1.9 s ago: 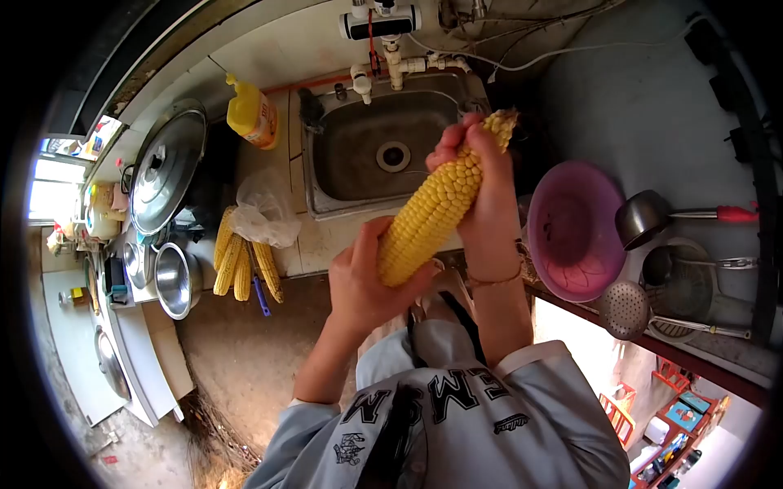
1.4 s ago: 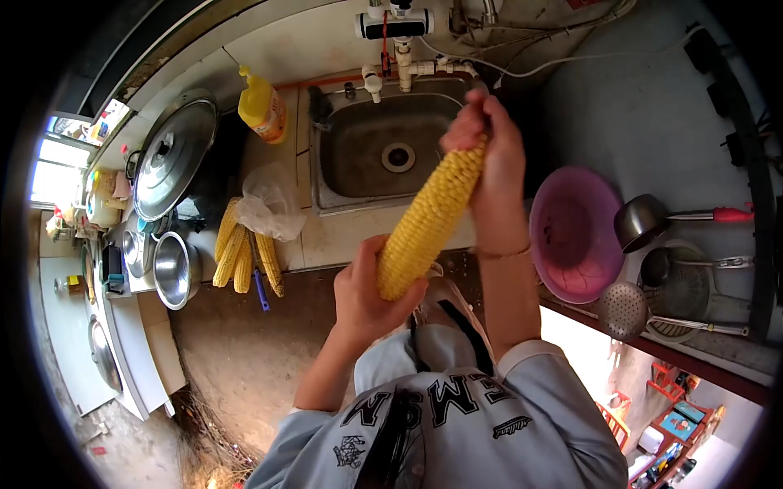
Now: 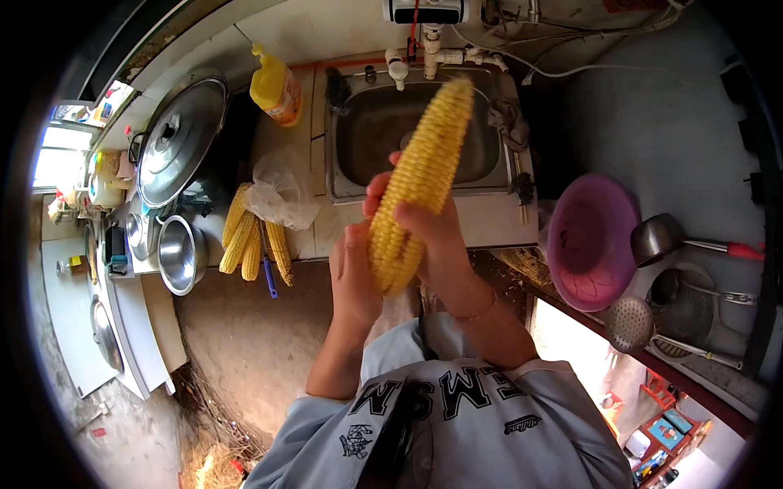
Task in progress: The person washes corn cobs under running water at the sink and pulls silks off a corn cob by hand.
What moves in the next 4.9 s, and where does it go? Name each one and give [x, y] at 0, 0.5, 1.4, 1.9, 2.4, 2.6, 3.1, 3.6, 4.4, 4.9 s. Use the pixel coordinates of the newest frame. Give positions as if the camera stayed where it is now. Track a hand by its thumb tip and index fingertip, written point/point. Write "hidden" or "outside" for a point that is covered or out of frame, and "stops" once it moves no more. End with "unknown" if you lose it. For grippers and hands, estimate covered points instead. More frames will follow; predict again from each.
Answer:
husked yellow corn cob: [422, 183] [402, 198] [387, 248] [378, 252] [429, 227] [421, 229] [440, 233] [451, 231] [478, 235] [532, 266]
left hand: [341, 225]/[388, 223] [319, 233]/[359, 224] [336, 260]/[346, 264] [346, 278]/[338, 273] [305, 236]/[315, 250] [360, 266]/[370, 248] [368, 291]/[360, 289] [391, 288]/[379, 289] [418, 277]/[418, 278] [514, 331]/[487, 317]
right hand: [402, 202]/[393, 162] [464, 197]/[364, 163] [453, 264]/[346, 234] [441, 265]/[338, 239] [505, 234]/[406, 212] [474, 206]/[399, 194] [481, 214]/[420, 185] [490, 244]/[434, 215] [451, 315]/[485, 217] [490, 321]/[551, 261]

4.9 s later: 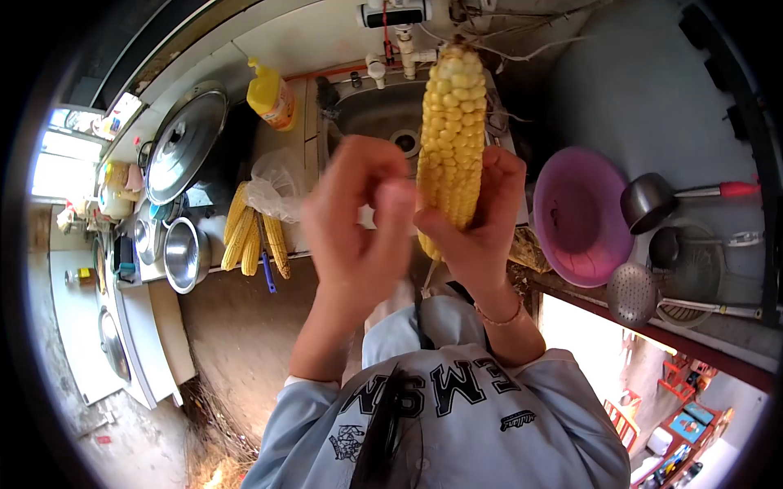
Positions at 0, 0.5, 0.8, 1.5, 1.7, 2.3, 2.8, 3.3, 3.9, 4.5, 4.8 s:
husked yellow corn cob: [451, 153] [520, 249] [542, 334] [577, 445] [579, 453] [573, 449] [574, 460] [577, 475] [579, 484] outside outside
left hand: [412, 173]/[397, 180] [450, 172]/[433, 194] [535, 330]/[534, 326] [590, 451]/[578, 448] [596, 444]/[579, 447] [592, 452]/[578, 451] [586, 457]/[580, 457] [602, 456]/[585, 460] [603, 453]/[596, 453] [601, 473]/[577, 471] [588, 461]/[574, 463]
right hand: [419, 208]/[476, 153] [484, 282]/[544, 270] [499, 357]/[549, 355] [550, 452]/[578, 457] [554, 462]/[577, 463] [552, 457]/[575, 462] [550, 473]/[572, 467] [566, 484]/[581, 470] outside/[585, 474] outside outside/[575, 487]

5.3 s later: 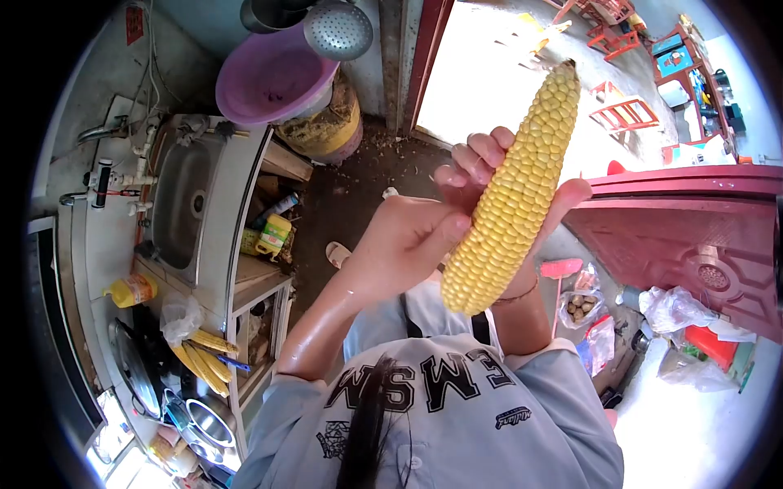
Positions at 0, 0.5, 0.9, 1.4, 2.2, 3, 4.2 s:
husked yellow corn cob: [516, 193] [520, 163] [507, 156] [502, 152] [480, 150] [480, 147] [449, 168]
left hand: [470, 228]/[448, 241] [394, 183]/[395, 173] [440, 204]/[443, 196] [408, 177]/[400, 166] [417, 186]/[421, 177] [412, 179]/[419, 166] [372, 209]/[365, 202]
right hand: [598, 188]/[508, 145] [592, 144]/[528, 101] [575, 135]/[507, 101] [561, 116]/[511, 93] [541, 121]/[477, 94] [545, 114]/[482, 90] [503, 137]/[475, 122]

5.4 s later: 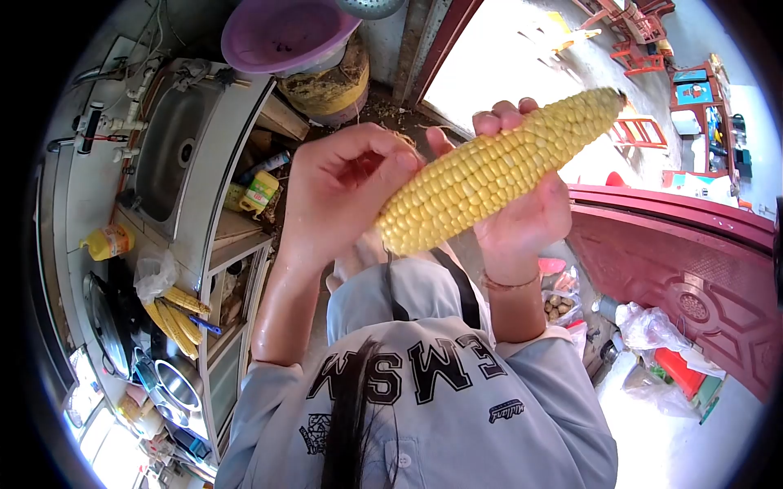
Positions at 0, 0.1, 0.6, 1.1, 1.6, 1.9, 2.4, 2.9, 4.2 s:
husked yellow corn cob: [492, 169] [478, 166] [445, 159] [433, 176] [474, 168] [477, 172] [480, 145] [475, 139] [461, 142]
left hand: [409, 159]/[415, 154] [393, 140]/[400, 145] [340, 159]/[349, 157] [328, 210]/[344, 154] [424, 195]/[423, 166] [351, 143]/[352, 143] [474, 186]/[441, 131] [423, 168]/[408, 161] [421, 132]/[410, 130]
right hand: [565, 188]/[529, 103] [546, 172]/[525, 105] [494, 166]/[461, 99] [444, 196]/[467, 108] [433, 220]/[471, 128] [437, 213]/[479, 136] [415, 204]/[473, 132] [411, 182]/[474, 130] [407, 177]/[435, 111]

